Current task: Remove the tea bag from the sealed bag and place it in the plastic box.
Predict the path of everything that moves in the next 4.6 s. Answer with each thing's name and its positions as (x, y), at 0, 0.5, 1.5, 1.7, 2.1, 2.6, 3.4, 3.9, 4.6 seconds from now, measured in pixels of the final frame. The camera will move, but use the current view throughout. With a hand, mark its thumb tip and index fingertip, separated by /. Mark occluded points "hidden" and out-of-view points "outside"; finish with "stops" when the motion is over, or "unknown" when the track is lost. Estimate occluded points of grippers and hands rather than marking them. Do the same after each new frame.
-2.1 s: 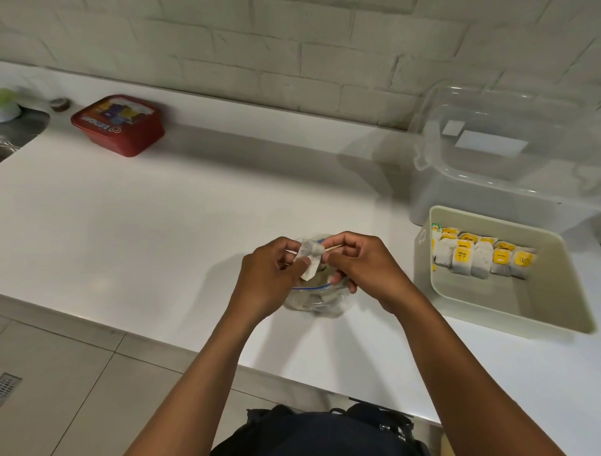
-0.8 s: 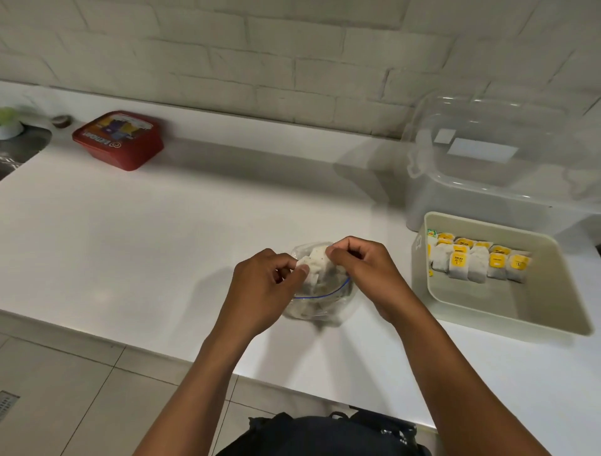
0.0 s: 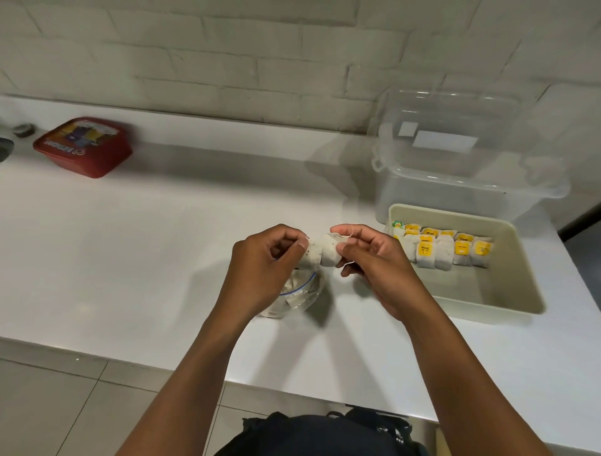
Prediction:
white tea bag with yellow tag: (312, 252) (433, 257) (464, 268) (459, 265) (457, 262) (459, 259) stops
white tea bag with yellow tag: (332, 249) (446, 258) (479, 268) (477, 267) (474, 274) (471, 263) (481, 261) stops
left hand: (306, 242)/(312, 245) (440, 249)/(438, 250) (472, 257)/(473, 255) (467, 251)/(461, 249) (456, 246)/(453, 243) (459, 237)/(455, 236) (470, 243)/(457, 234) (458, 266)/(454, 261) (454, 263)/(461, 246)
right hand: (344, 247)/(337, 234) (463, 251)/(466, 254) (506, 251)/(502, 253) (508, 255)/(502, 254) (505, 257)/(499, 256) (502, 251)/(490, 244) (518, 251)/(508, 239) (495, 272)/(479, 264) (471, 275)/(461, 271)

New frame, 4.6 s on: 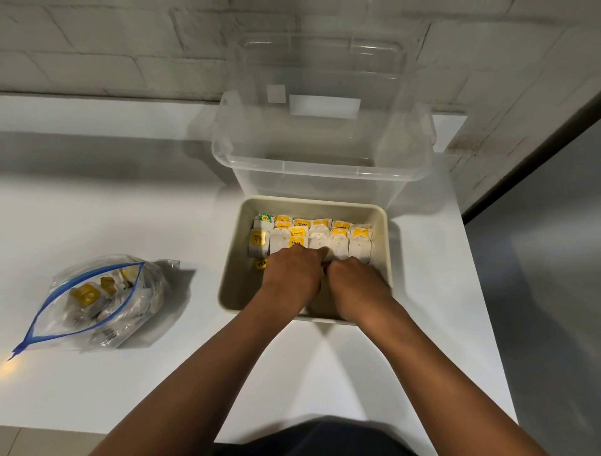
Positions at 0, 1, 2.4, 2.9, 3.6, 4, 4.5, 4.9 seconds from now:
clear zip bag with blue seal: (101, 301) (101, 301) (71, 335) outside outside (17, 356) (98, 305) (70, 305)
white tea bag with yellow tag: hidden hidden hidden (45, 323) (18, 313) (0, 311) (10, 373) (38, 359)
left hand: (318, 261)/(331, 238) (88, 317)/(94, 303) (57, 330)/(80, 320) (45, 338)/(53, 303) outside/(3, 300) outside/(0, 313) (13, 359)/(10, 367) (39, 349)/(37, 355)
right hand: (328, 276)/(327, 269) (137, 294)/(128, 284) (126, 310)/(121, 302) (67, 306)/(50, 310) (25, 294)/(23, 298) (47, 301)/(36, 308) (108, 304)/(102, 309) (95, 295)/(82, 306)

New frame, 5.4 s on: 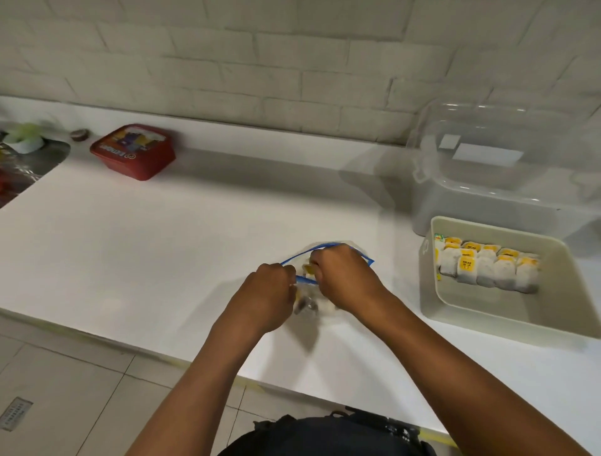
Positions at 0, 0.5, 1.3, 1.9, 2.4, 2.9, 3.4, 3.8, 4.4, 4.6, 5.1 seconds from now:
clear zip bag with blue seal: (315, 280) (314, 289) (353, 275) (353, 275) (353, 275) (353, 275) (353, 275) (353, 275) (353, 275) (353, 275) (329, 274)
white tea bag with yellow tag: (298, 301) (308, 334) (374, 281) (471, 267) (440, 274) (447, 270) (444, 269) (443, 270) (437, 264) stops
white tea bag with yellow tag: (310, 271) (314, 277) (388, 255) (490, 259) (456, 279) (453, 269) (452, 269) stops
left hand: (292, 280)/(291, 284) (301, 318)/(299, 319) (380, 271)/(380, 276) (475, 264)/(476, 262) (449, 256)/(441, 256) (442, 240)/(441, 245) (444, 239)/(442, 243) (441, 240)/(439, 243) (446, 255)/(441, 262) (405, 276)/(402, 281) (305, 283)/(319, 278)
right hand: (322, 265)/(319, 272) (324, 265)/(312, 269) (397, 250)/(402, 253) (501, 258)/(501, 259) (473, 270)/(471, 277) (475, 260)/(470, 256) (474, 258)/(467, 255) (472, 259)/(463, 254) (500, 248)/(494, 254) (468, 249)/(465, 254) (338, 276)/(321, 276)

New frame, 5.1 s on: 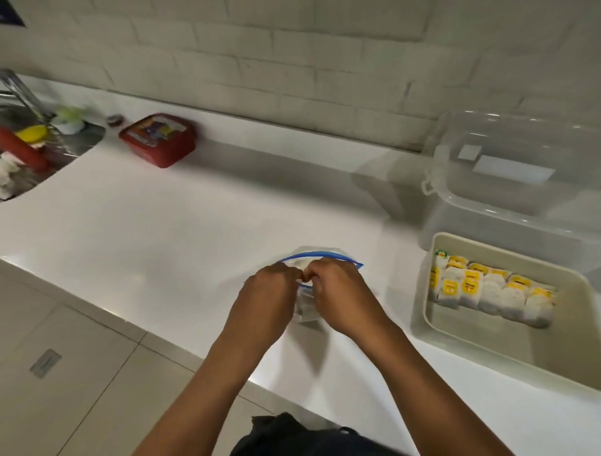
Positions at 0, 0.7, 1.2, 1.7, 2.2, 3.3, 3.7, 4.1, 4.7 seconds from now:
clear zip bag with blue seal: (312, 280) (305, 285) (301, 289) (305, 289) (301, 286) (332, 287) stops
white tea bag with yellow tag: hidden hidden (295, 284) hidden hidden (360, 258) (462, 282) (488, 297) (466, 304)
white tea bag with yellow tag: hidden hidden hidden hidden hidden (380, 277) (480, 292) (510, 309) (489, 313)
left hand: (286, 286)/(301, 283) (294, 287)/(295, 282) (290, 276)/(299, 281) (286, 284)/(289, 285) (283, 282)/(286, 284) (367, 261)/(371, 263) (471, 272)/(465, 276) (492, 286)/(483, 292) (474, 285)/(470, 282)
right hand: (319, 283)/(303, 281) (311, 276)/(314, 291) (318, 293)/(299, 277) (318, 291)/(311, 289) (306, 272)/(311, 285) (395, 270)/(392, 268) (505, 287)/(505, 294) (525, 306)/(526, 314) (520, 313)/(510, 315)

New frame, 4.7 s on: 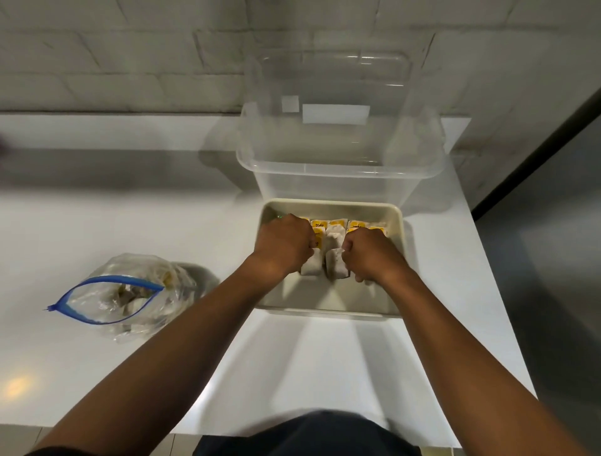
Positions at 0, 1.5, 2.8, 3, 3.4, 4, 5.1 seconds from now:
clear zip bag with blue seal: (130, 297) (130, 297) (141, 302) (150, 297) (134, 298) (134, 304) (134, 304)
white tea bag with yellow tag: hidden hidden hidden hidden hidden (99, 303) (79, 299)
left hand: (310, 243)/(309, 240) (314, 229)/(313, 230) (105, 324)/(134, 305) (119, 324)/(134, 318) (105, 317)/(123, 307) (89, 300)/(96, 297) (63, 285)/(75, 280)
right hand: (355, 257)/(349, 261) (356, 250)/(358, 256) (142, 312)/(142, 307) (145, 319)/(142, 313) (137, 307)/(132, 313) (113, 295)/(112, 304) (73, 314)/(76, 295)

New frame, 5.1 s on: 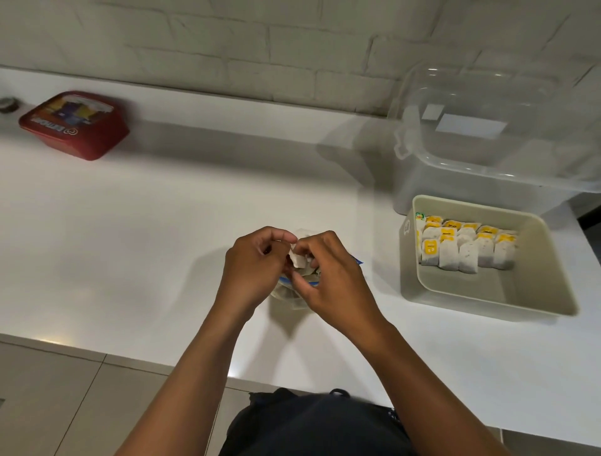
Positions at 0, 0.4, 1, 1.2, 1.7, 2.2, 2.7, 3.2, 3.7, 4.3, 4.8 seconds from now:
white tea bag with yellow tag: (298, 258) (304, 263) (398, 248) (440, 247) (490, 253) (491, 270) (494, 265) (493, 262) (491, 261) (501, 261) hidden
white tea bag with yellow tag: hidden (317, 263) (415, 258) (461, 260) (519, 257) (520, 273) (516, 274) (518, 274) (507, 264) (522, 263) (520, 260)
left hand: (282, 243)/(298, 240) (307, 251)/(312, 244) (390, 233)/(397, 242) (436, 233)/(440, 239) (488, 244)/(487, 243) (492, 256)/(489, 253) (493, 244)/(491, 244) (492, 238)/(486, 236) (488, 237)/(484, 238) (495, 253)/(495, 249) (507, 258)/(505, 259)
right hand: (292, 270)/(294, 253) (322, 250)/(320, 252) (433, 246)/(431, 246) (480, 251)/(480, 251) (531, 251)/(522, 244) (533, 253)/(521, 258) (537, 263)/(527, 263) (536, 264)/(539, 262) (536, 261)/(517, 257) (555, 260)/(526, 250) (564, 247)/(542, 242)

